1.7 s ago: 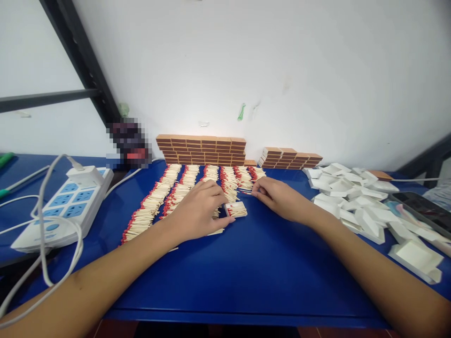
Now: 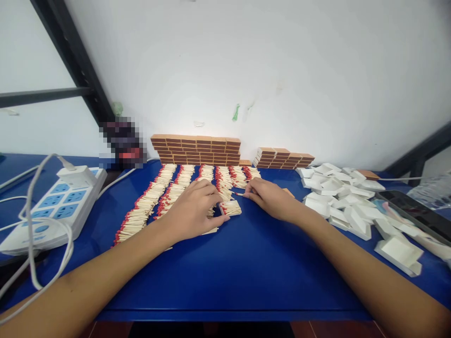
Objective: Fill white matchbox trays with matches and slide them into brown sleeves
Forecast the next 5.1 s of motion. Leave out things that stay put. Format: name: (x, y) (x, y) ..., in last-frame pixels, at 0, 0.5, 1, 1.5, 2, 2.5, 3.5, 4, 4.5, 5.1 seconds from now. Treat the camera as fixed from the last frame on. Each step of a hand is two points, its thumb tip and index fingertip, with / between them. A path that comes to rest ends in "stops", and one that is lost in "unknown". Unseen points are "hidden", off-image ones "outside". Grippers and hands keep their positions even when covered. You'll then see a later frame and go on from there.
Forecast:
red-tipped wooden match: (239, 194) (237, 197) (239, 196) (228, 200) hidden hidden hidden hidden hidden hidden
red-tipped wooden match: hidden hidden hidden hidden hidden (245, 194) (244, 197) (232, 204) (231, 206) hidden
right hand: (246, 192)/(249, 196) (243, 196)/(247, 200) (247, 193)/(249, 197) (236, 199)/(237, 203) (245, 189)/(245, 192) (249, 192)/(252, 196) (248, 194)/(253, 199) (237, 203)/(241, 207) (236, 203)/(239, 208) (246, 194)/(246, 194)

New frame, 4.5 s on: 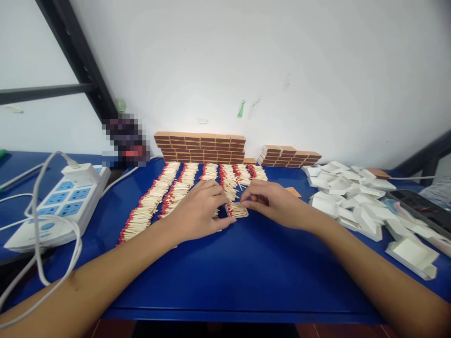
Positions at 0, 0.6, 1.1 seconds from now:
right hand: (241, 202)/(244, 207) (252, 192)/(251, 193) (247, 187)/(250, 189)

